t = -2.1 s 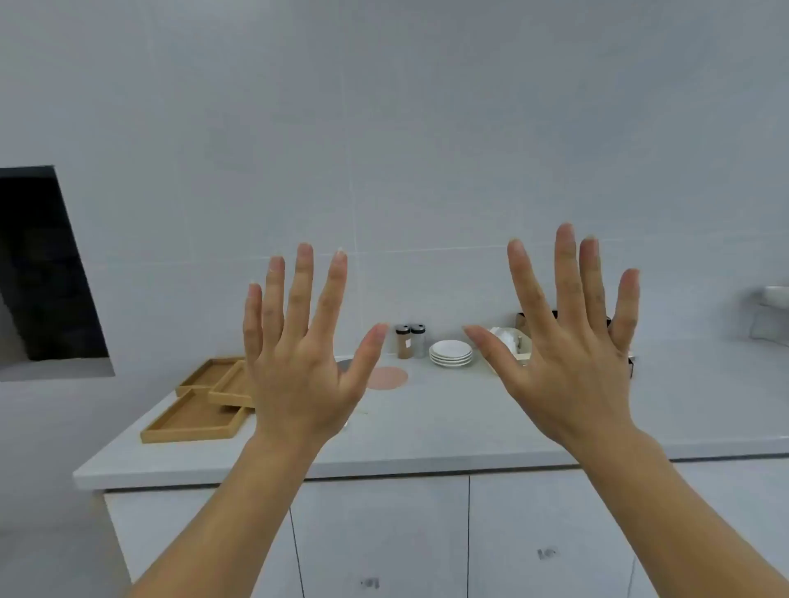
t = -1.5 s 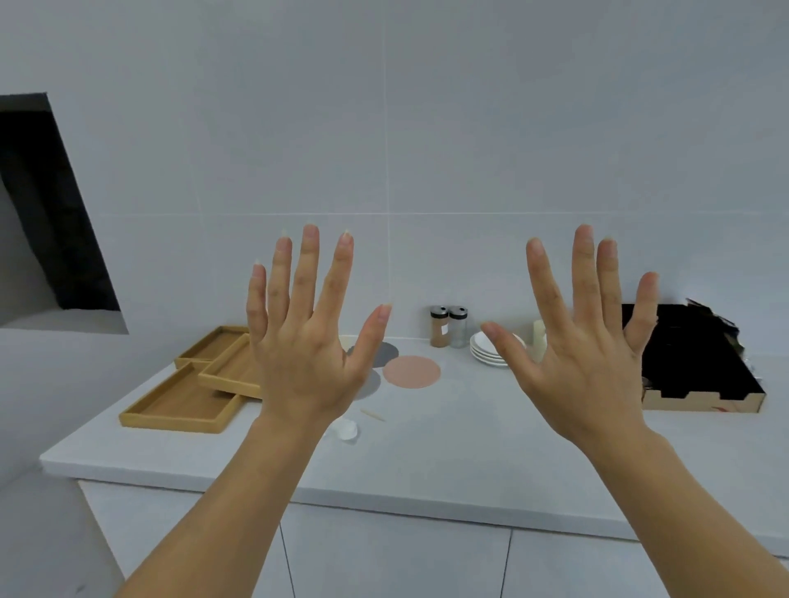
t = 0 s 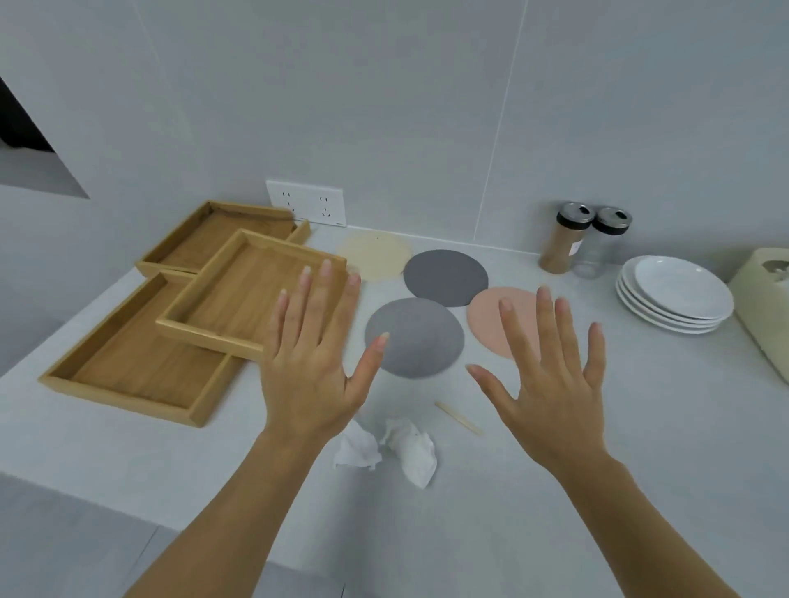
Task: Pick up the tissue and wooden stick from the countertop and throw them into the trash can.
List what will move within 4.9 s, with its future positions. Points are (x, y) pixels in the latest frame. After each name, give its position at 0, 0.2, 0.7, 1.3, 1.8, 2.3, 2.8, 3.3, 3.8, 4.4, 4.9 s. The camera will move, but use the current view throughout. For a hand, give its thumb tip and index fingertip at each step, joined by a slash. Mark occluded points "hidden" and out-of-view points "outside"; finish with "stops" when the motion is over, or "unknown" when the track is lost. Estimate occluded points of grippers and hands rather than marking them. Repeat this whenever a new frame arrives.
small crumpled white tissue: (357, 448) (357, 448) (357, 448) (357, 448) (357, 448) (355, 426) (369, 442) hidden hidden hidden hidden
larger crumpled white tissue: (413, 451) (413, 451) (413, 451) (413, 451) (413, 451) (400, 438) (444, 455) (644, 557) outside hidden hidden
thin wooden stick: (457, 418) (457, 418) (451, 413) (446, 393) hidden hidden hidden hidden hidden hidden hidden
left hand: (375, 324)/(348, 272) (368, 369)/(342, 325) (352, 401)/(325, 366) (324, 414)/(292, 393) (338, 424)/(319, 410) (381, 450)/(363, 450) (365, 452)/(372, 429) (559, 493)/(529, 521) outside outside outside
right hand: (477, 357)/(510, 294) (465, 392)/(487, 342) (444, 415)/(468, 408) (464, 403)/(452, 394) (432, 414)/(425, 405) (392, 440)/(417, 444) (469, 479)/(445, 453) (639, 512)/(640, 562) outside unknown

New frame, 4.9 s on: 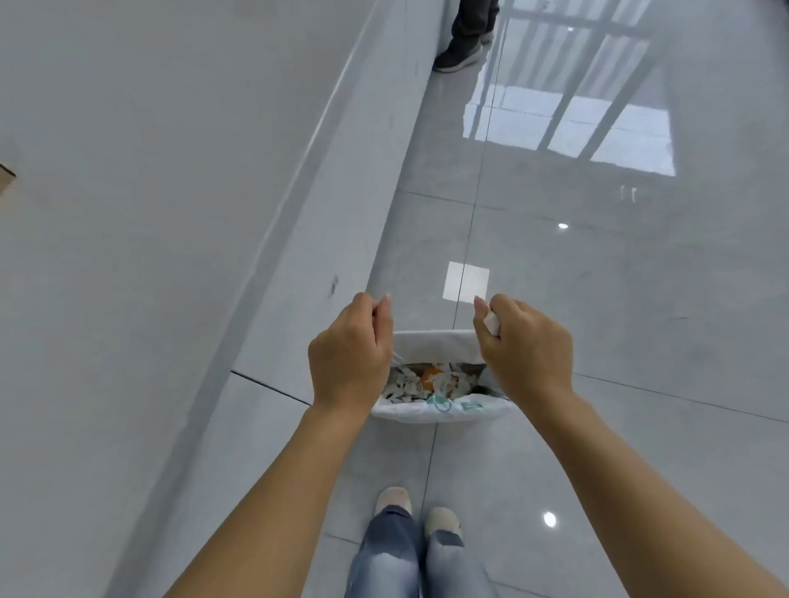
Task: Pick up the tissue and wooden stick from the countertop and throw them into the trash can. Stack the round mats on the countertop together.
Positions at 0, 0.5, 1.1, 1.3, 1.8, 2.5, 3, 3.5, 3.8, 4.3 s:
larger crumpled white tissue: (492, 323) (460, 365) hidden hidden hidden hidden hidden hidden hidden hidden
left hand: (384, 300)/(375, 329) (413, 341)/(408, 355) (428, 361)/(406, 334) (439, 346)/(411, 314) (465, 295)/(414, 244) outside unknown
right hand: (480, 308)/(502, 333) (456, 354)/(464, 371) (444, 359)/(461, 325) (456, 345)/(479, 300) (489, 311)/(524, 231) (114, 555)/(72, 339) unknown

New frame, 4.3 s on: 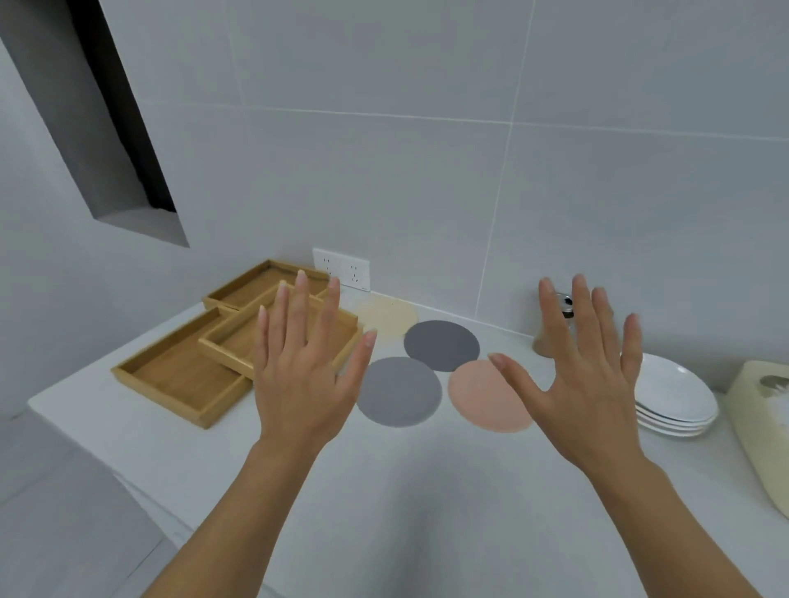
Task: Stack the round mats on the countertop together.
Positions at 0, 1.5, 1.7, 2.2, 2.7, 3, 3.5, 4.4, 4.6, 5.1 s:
light gray round mat: (398, 391) (398, 391) (398, 391) (398, 391) (397, 390) (397, 384) (393, 376) (388, 287) (382, 303) (382, 319)
left hand: (363, 329)/(332, 280) (378, 298)/(371, 281) (384, 328)/(376, 315) (391, 376)/(371, 375) (396, 372)/(373, 358) (381, 363)/(379, 351) (360, 363)/(380, 349) (364, 275)/(364, 271) (360, 291)/(359, 286) (360, 304)/(357, 301)
right hand: (499, 347)/(544, 276) (433, 304)/(458, 277) (430, 335)/(452, 313) (419, 367)/(440, 374) (411, 380)/(436, 370) (410, 376)/(437, 363) (408, 367)/(430, 369) (414, 279)/(420, 278) (408, 295)/(413, 295) (409, 309)/(417, 310)

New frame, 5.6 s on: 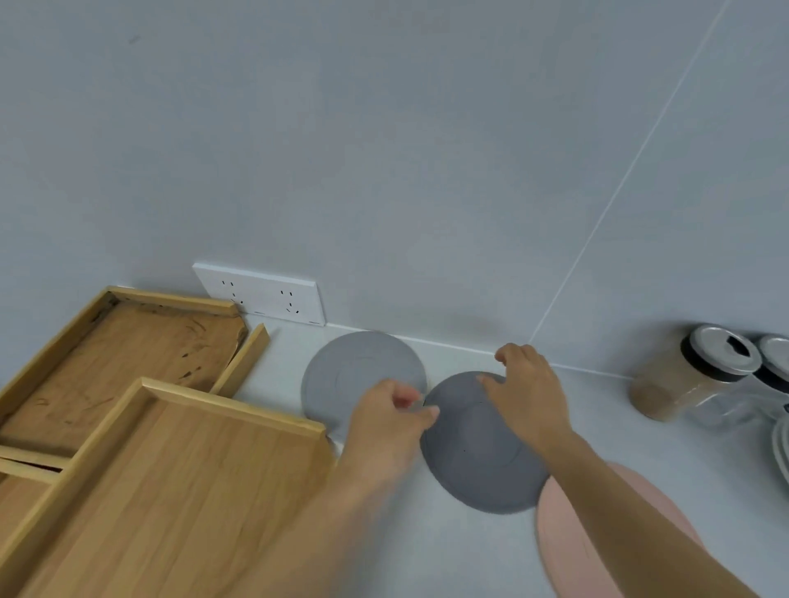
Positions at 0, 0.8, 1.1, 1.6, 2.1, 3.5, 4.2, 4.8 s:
dark gray round mat: (481, 444) (492, 444) (496, 443) (396, 375) (367, 382) (373, 386) stops
pink round mat: (604, 543) (604, 543) (604, 543) (604, 543) (604, 543) (604, 543) (630, 564) (610, 539)
left hand: (434, 402)/(421, 393) (452, 455)/(451, 441) (444, 452)/(457, 431) (337, 353)/(337, 347) (316, 363)/(310, 360) (646, 536)/(577, 455) (559, 509)/(580, 501) (537, 484)/(575, 495)
right hand: (484, 368)/(497, 354) (506, 424)/(545, 399) (534, 415)/(544, 405) (447, 364)/(459, 355) (413, 377)/(427, 374) (742, 585)/outside (683, 582)/(701, 533) (642, 550)/(673, 542)

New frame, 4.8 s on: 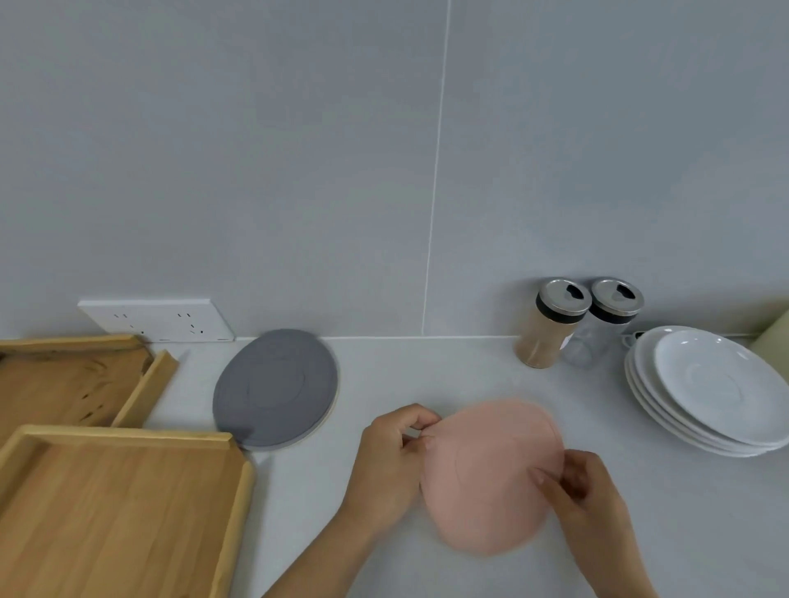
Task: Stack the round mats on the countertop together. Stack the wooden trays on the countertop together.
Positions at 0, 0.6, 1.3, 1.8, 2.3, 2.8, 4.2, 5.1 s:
pink round mat: (491, 475) (277, 359) (275, 382) stops
notched wooden tray: (117, 518) (117, 518) (117, 518) (117, 518) (117, 518) (117, 518) (117, 518) (128, 566)
left hand: (423, 442)/(448, 443) (224, 343)/(229, 335) (227, 365)/(218, 347) (177, 377)/(149, 317) outside unknown
right hand: (525, 479)/(544, 466) (334, 345)/(338, 347) (319, 362)/(339, 343) (265, 384)/(302, 294) (120, 589)/(175, 388) outside outside outside

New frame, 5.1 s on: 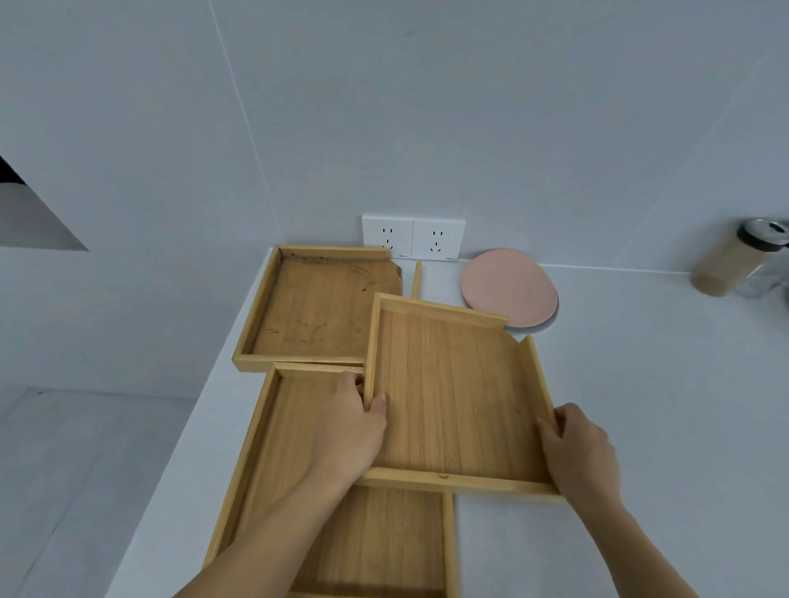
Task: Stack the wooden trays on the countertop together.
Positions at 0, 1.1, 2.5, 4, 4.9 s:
notched wooden tray: (456, 395) (340, 288) (335, 298) (325, 297) (325, 297)
left hand: (384, 383)/(369, 367) (254, 281)/(256, 297) (258, 299)/(265, 282) (243, 337)/(203, 269) (244, 459)/(210, 447)
right hand: (545, 415)/(553, 430) (418, 288)/(424, 298) (393, 296)/(388, 292) (388, 332)/(442, 256) (407, 461)/(460, 409)

